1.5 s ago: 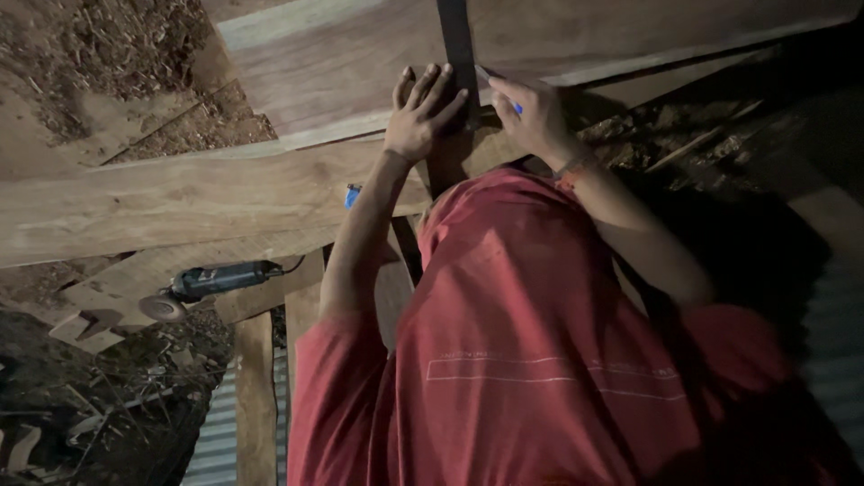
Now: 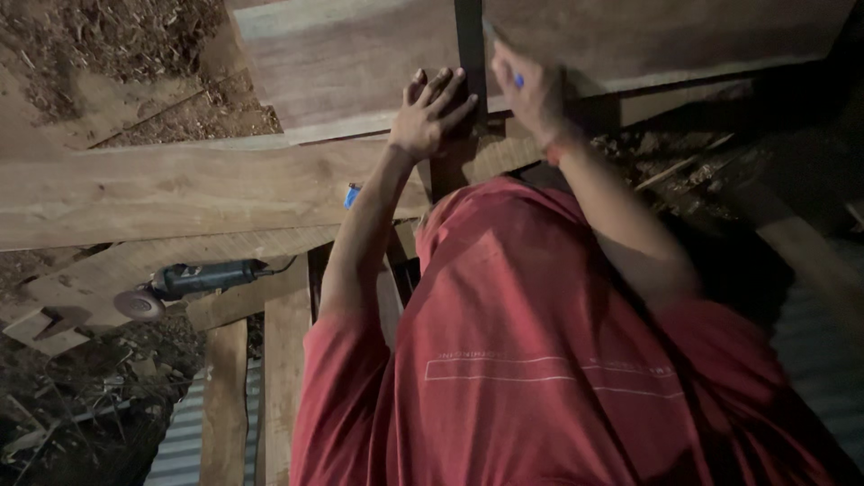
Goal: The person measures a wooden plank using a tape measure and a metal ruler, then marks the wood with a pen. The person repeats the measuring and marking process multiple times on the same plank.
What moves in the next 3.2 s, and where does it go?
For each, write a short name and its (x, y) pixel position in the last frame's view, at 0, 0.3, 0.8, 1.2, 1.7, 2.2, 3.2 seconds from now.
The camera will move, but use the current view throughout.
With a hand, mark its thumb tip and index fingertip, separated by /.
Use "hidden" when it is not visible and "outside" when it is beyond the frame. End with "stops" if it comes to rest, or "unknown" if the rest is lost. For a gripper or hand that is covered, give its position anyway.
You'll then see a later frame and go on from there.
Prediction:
metal try square ruler: (471, 57) (466, 56) (391, 75) (342, 116) (296, 188) (367, 267) (367, 326)
pen with blue cap: (506, 61) (517, 160) (545, 143) (553, 129) (510, 101) (513, 92) (358, 157)
left hand: (453, 149)/(475, 99) (448, 120)/(470, 94) (392, 170)/(398, 143) (408, 189)/(380, 164) (378, 217)/(344, 207) (430, 270)/(403, 268) (410, 309)/(384, 320)
right hand: (499, 63)/(497, 42) (511, 160)/(508, 152) (535, 140)/(533, 132) (536, 126)/(538, 129) (494, 100)/(495, 100) (494, 97)/(496, 96) (360, 172)/(342, 135)

